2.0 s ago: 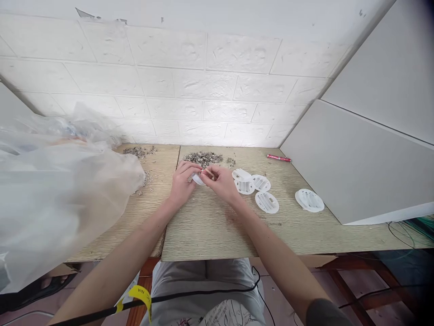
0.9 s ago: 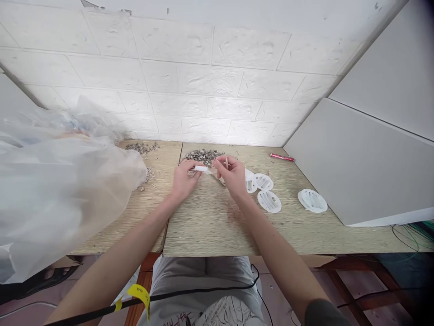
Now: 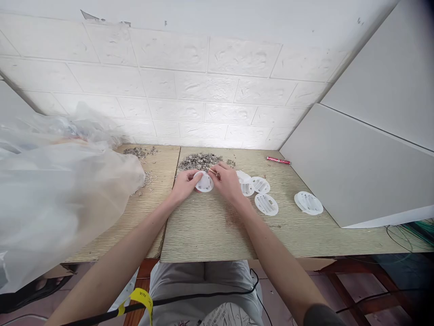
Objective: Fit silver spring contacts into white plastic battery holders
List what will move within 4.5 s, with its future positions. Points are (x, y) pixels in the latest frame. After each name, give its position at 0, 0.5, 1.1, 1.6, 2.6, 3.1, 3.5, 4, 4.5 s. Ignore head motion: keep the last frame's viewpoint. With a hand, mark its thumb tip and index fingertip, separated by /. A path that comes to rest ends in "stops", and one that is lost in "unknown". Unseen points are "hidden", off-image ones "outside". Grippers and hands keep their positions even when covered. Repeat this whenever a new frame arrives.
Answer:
round white plastic battery holder: (204, 182) (204, 184) (204, 185) (204, 187) (204, 187) (202, 188) (205, 172) (201, 173) (201, 175)
left hand: (205, 173)/(207, 177) (205, 173)/(204, 182) (205, 173)/(207, 179) (208, 175)/(208, 178) (209, 176)/(209, 177) (207, 180)/(205, 179) (205, 173)/(208, 166) (202, 169)/(203, 170) (205, 172)/(202, 172)

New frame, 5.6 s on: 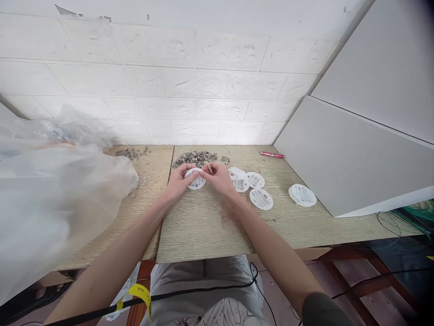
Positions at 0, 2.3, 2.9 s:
round white plastic battery holder: (195, 178) (211, 184) (213, 185)
left hand: (200, 172)/(198, 170) (208, 178)/(206, 181) (209, 178)/(208, 181)

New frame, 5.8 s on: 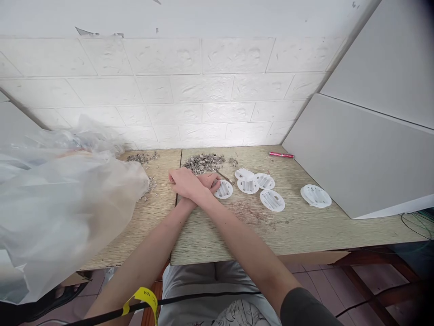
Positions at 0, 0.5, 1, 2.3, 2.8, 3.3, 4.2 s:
round white plastic battery holder: hidden (223, 189) hidden (212, 169) stops
thin wooden stick: hidden (176, 175) (209, 163) (225, 161) stops

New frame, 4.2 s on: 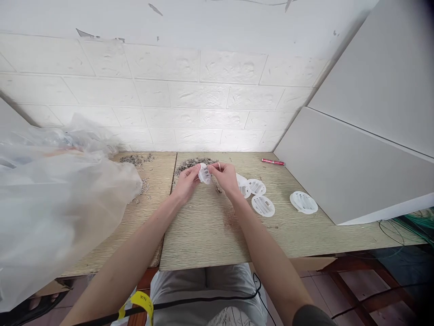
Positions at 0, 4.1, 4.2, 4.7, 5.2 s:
small metal screwdriver: (216, 186) (216, 186) (216, 186) (216, 186) (218, 176)

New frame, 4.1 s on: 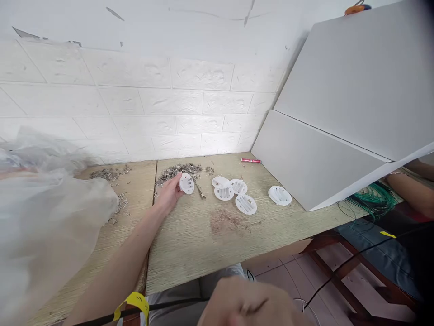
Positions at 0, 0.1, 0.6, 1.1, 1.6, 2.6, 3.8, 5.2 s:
left hand: (182, 173)/(187, 176) (182, 173)/(187, 176) (182, 172)/(187, 177) (180, 171)/(186, 176) (179, 171)/(185, 177) (180, 171)/(186, 178) (183, 173)/(188, 184) (183, 174)/(190, 186)

